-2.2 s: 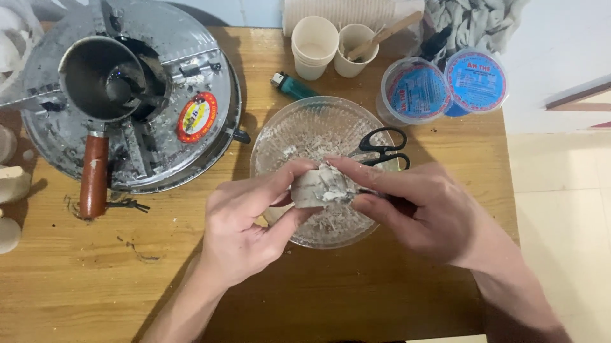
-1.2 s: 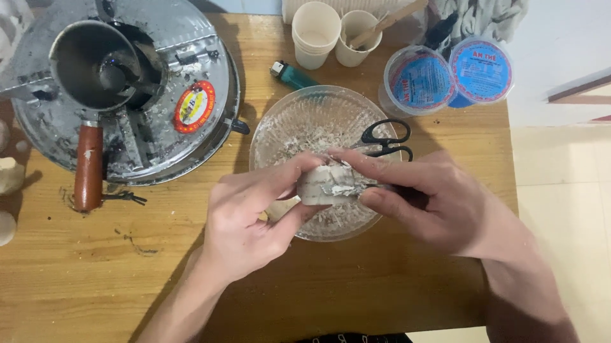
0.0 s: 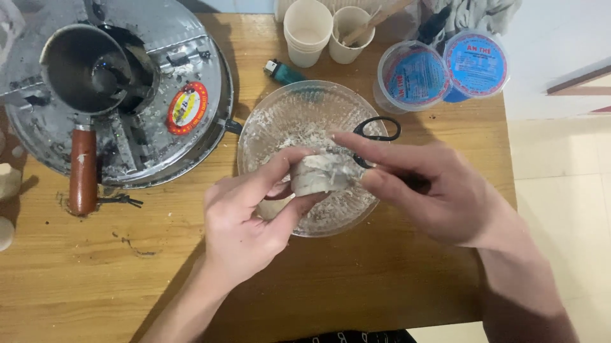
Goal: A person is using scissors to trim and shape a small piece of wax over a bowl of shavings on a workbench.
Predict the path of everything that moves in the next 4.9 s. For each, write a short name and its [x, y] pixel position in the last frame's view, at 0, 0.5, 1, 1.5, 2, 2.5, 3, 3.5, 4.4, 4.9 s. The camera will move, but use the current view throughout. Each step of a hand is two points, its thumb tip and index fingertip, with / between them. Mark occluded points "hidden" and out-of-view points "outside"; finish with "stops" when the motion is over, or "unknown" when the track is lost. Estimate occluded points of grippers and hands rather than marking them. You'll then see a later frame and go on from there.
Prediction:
slim metal utility knife: [374, 171] [374, 182] [366, 166] [371, 186] [369, 182] [366, 168] [366, 174] [378, 180] [368, 177] [370, 183]
left hand: [317, 190]/[305, 158] [309, 183]/[296, 152] [307, 181]/[294, 155] [306, 197]/[296, 156] [301, 196]/[292, 165] [298, 189]/[293, 162] [307, 198]/[296, 160] [302, 193]/[288, 156] [303, 186]/[284, 156] [302, 190]/[281, 158]
right hand: [370, 178]/[341, 137] [351, 186]/[326, 143] [351, 165]/[321, 136] [365, 190]/[333, 147] [353, 184]/[319, 157] [342, 169]/[324, 150] [367, 183]/[335, 157] [355, 188]/[330, 163] [369, 185]/[334, 150] [356, 192]/[334, 150]

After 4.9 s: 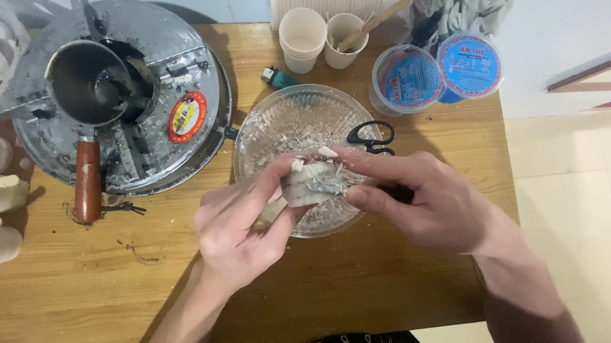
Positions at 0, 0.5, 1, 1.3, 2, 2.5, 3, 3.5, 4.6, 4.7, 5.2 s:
white wax piece: [309, 185] [309, 180] [320, 182] [314, 177] [297, 182] [306, 180] [295, 183] [281, 182] [289, 183] [297, 182] [313, 182]
slim metal utility knife: [368, 187] [363, 179] [361, 169] [377, 172] [371, 158] [385, 148] [380, 133] [370, 142] [386, 136] [387, 138] [387, 160]
left hand: [300, 195]/[279, 165] [292, 184]/[287, 161] [309, 186]/[304, 168] [307, 188]/[290, 160] [299, 198]/[295, 163] [310, 191]/[294, 164] [317, 189]/[283, 172] [299, 189]/[259, 173] [308, 188]/[277, 171] [314, 189]/[287, 169] [320, 193]/[300, 165]
right hand: [354, 196]/[332, 155] [341, 183]/[325, 146] [345, 169]/[320, 145] [351, 169]/[323, 145] [373, 147]/[376, 124] [344, 152]/[402, 130] [398, 143]/[392, 125] [400, 149]/[374, 129] [416, 146]/[362, 115] [409, 149]/[364, 121] [408, 148]/[374, 142]

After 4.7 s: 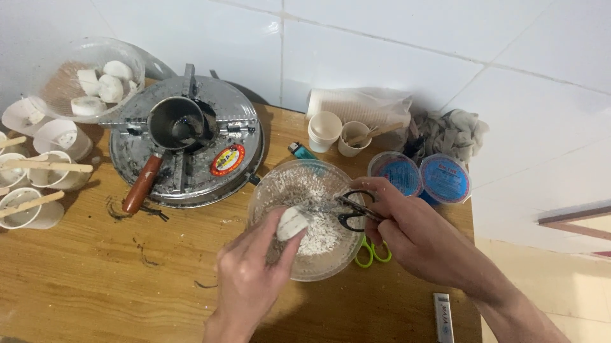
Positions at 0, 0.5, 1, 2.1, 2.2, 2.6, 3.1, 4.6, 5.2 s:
white wax piece: [291, 223] [303, 228] hidden hidden hidden hidden hidden hidden hidden
slim metal utility knife: [364, 210] [360, 225] [352, 233] [359, 220] [361, 220] [360, 220] [440, 229] [441, 289] [441, 289]
black-handled scissors: [347, 212] [347, 212] [347, 212] [347, 212] [347, 212] [347, 212] [347, 212] [344, 216] [355, 227]
left hand: [302, 233]/[287, 212] [306, 239]/[297, 212] [348, 242]/[341, 222] [342, 233]/[338, 221] [346, 229]/[338, 225] [339, 230]/[332, 228] [322, 217]/[310, 223] [307, 223]/[302, 211] [350, 212]/[345, 210]
right hand: [378, 221]/[350, 193] [377, 220]/[353, 209] [371, 223]/[354, 218] [379, 217]/[367, 201] [380, 218]/[364, 203] [380, 219]/[372, 211] [460, 236]/[465, 242] [352, 224]/[365, 215] [355, 235]/[399, 232]

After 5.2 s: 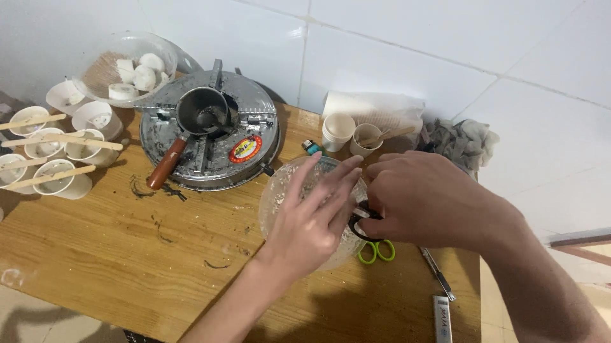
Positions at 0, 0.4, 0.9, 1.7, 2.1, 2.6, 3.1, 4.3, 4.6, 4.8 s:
black-handled scissors: [361, 217] [377, 219] [393, 221] [370, 219] [371, 218] [377, 213] [394, 217] [388, 223] [391, 232] [392, 239]
left hand: [357, 198]/[353, 196] [343, 194]/[348, 184] [315, 189]/[325, 185] [295, 187]/[328, 165] [290, 191]/[328, 177] [292, 199]/[284, 243] [317, 189]/[313, 191] [331, 200]/[311, 196] [336, 209]/[313, 200] [334, 207]/[324, 196]
right hand: [361, 223]/[403, 223] [379, 234]/[419, 232] [403, 241]/[447, 240] [381, 238]/[408, 235] [382, 234]/[420, 234] [385, 233]/[425, 236] [409, 238]/[442, 241] [401, 243]/[424, 247] [404, 253]/[429, 258] [405, 260]/[434, 265]

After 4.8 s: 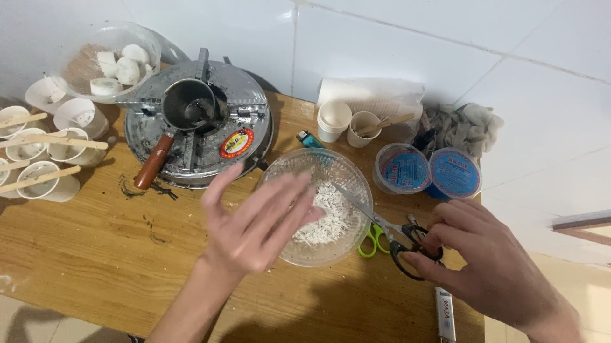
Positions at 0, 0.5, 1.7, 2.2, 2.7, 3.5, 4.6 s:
white wax piece: hidden hidden hidden [301, 214] [303, 213] [314, 177] [313, 187]
black-handled scissors: [392, 232] [385, 227] [394, 240] [375, 248] [375, 247] [379, 275] [361, 252]
left hand: [331, 202]/[318, 191] [299, 183]/[339, 169] [336, 209]/[340, 167] [298, 233]/[293, 221] [305, 230]/[293, 210] [301, 193]/[304, 165] [303, 183]/[327, 185]
right hand: [406, 254]/[437, 258] [398, 244]/[433, 246] [409, 246]/[442, 264] [384, 266]/[426, 264] [387, 267]/[417, 270] [357, 291]/[393, 301] [334, 267]/[375, 283]

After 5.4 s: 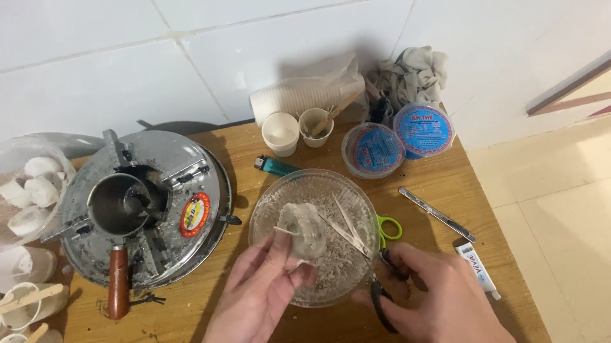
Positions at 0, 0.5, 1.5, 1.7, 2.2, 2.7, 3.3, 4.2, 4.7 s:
white wax piece: [301, 232] [305, 233] [291, 236] [293, 236] [303, 251] [304, 252] [310, 238] [317, 256] [301, 243]
black-handled scissors: [374, 263] [376, 256] [362, 275] [363, 287] [374, 280] [364, 285] [360, 295] [370, 280] [355, 281]
left hand: [283, 238]/[307, 227] [305, 262]/[302, 224] [302, 255]/[298, 263] [301, 257]/[280, 235] [309, 271]/[309, 270] [318, 271]/[306, 281] [314, 260]/[291, 234] [325, 279]/[297, 292] [312, 266]/[296, 280]
right hand: [356, 294]/[404, 290] [367, 293]/[398, 269] [355, 293]/[397, 302] [347, 305]/[394, 317] [360, 308]/[404, 300] [353, 309]/[402, 313] [341, 308]/[393, 333] [361, 317]/[408, 295] [346, 304]/[393, 306]

